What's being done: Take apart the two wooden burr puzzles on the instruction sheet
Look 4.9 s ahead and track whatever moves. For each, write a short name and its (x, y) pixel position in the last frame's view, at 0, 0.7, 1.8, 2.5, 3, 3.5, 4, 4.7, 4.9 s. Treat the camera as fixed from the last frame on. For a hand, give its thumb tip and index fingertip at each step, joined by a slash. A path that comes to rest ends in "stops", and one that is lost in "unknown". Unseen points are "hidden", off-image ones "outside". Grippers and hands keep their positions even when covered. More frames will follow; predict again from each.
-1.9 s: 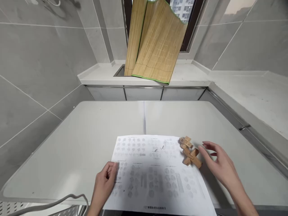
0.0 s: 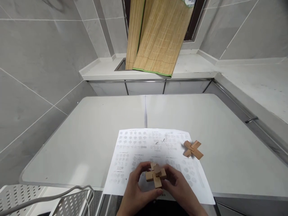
small light wooden burr puzzle: (156, 175) (155, 166) (157, 161) (156, 161) (147, 159) (146, 151) (146, 152) (130, 132) (130, 132)
small notched wooden block: hidden hidden (143, 153) (138, 152) (138, 152) (138, 152) (141, 154) (126, 134) (126, 134)
small notched wooden block: hidden hidden (151, 162) (151, 163) (133, 152) (134, 156) hidden hidden hidden
left hand: (161, 191)/(154, 165) (159, 177)/(154, 159) (143, 160)/(140, 148) (150, 166)/(152, 162) (132, 158)/(131, 160) (135, 161)/(131, 161) (147, 159)/(144, 144) (133, 136)/(129, 129) (132, 135)/(128, 128)
right hand: (155, 181)/(155, 177) (161, 167)/(156, 166) (163, 165)/(159, 162) (163, 165)/(159, 161) (153, 166)/(152, 165) (147, 156)/(150, 157) (169, 162)/(168, 165) (171, 162)/(170, 167) (171, 161)/(170, 167)

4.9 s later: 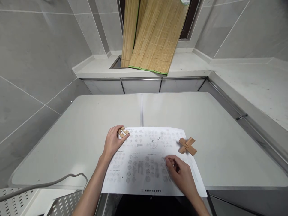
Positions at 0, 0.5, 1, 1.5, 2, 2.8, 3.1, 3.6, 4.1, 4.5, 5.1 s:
brown wooden cross puzzle: (187, 146) (187, 146) (187, 146) (187, 146) (184, 145) (171, 152) (156, 154) (155, 156) (156, 157) (150, 163) (150, 166)
left hand: (128, 134)/(124, 128) (128, 135)/(124, 128) (139, 145)/(140, 141) (150, 157)/(153, 156) (149, 156)/(151, 156) (149, 157)/(150, 154) (148, 159)/(151, 155) (150, 164)/(150, 155) (149, 162)/(151, 159) (154, 194)/(147, 146) (161, 184)/(151, 152)
right hand: (167, 159)/(166, 164) (166, 159)/(166, 165) (178, 154)/(175, 162) (197, 147)/(186, 156) (188, 146)/(186, 156) (170, 158)/(169, 172) (158, 161)/(158, 175) (158, 162)/(157, 172) (160, 162)/(163, 175) (156, 168)/(156, 175) (161, 161)/(163, 174)

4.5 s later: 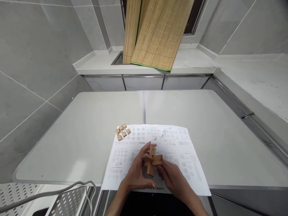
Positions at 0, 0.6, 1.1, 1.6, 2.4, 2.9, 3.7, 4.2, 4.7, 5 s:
brown wooden cross puzzle: (153, 160) (153, 164) (153, 163) (152, 161) (156, 154) (158, 148) (162, 148) (161, 148) (159, 151) (152, 158)
flat notched wooden slat: hidden hidden hidden hidden hidden (154, 161) (129, 142) (131, 142) (130, 142) (127, 144)
left hand: (158, 192)/(150, 143) (164, 182)/(153, 150) (164, 180)/(154, 150) (163, 179)/(154, 148) (161, 171)/(156, 151) (157, 165)/(157, 158) (129, 143)/(128, 142) (131, 142)/(129, 142) (129, 141)/(127, 142) (136, 149)/(139, 149)
right hand: (159, 166)/(158, 173) (164, 159)/(166, 172) (162, 159)/(168, 172) (157, 158)/(163, 170) (162, 153)/(160, 163) (165, 148)/(165, 161) (168, 150)/(169, 162) (167, 150)/(168, 163) (165, 152)/(167, 165) (159, 156)/(162, 170)

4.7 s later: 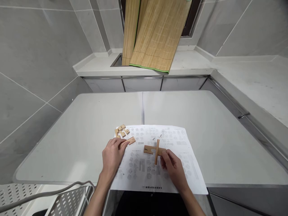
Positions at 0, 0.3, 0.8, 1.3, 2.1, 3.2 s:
brown wooden cross puzzle: (157, 151) (150, 157) (145, 167) (152, 168) (153, 178) (145, 164)
flat notched wooden slat: hidden hidden (140, 165) (143, 166) (142, 172) (130, 150)
left hand: (128, 141)/(126, 143) (134, 149)/(137, 149) (137, 157)/(137, 164) (135, 158)/(135, 166) (136, 162)/(134, 171) (126, 152)/(123, 157)
right hand: (163, 151)/(165, 164) (157, 155)/(159, 169) (153, 161)/(143, 161) (153, 161)/(150, 160) (156, 172)/(155, 172) (146, 159)/(147, 152)

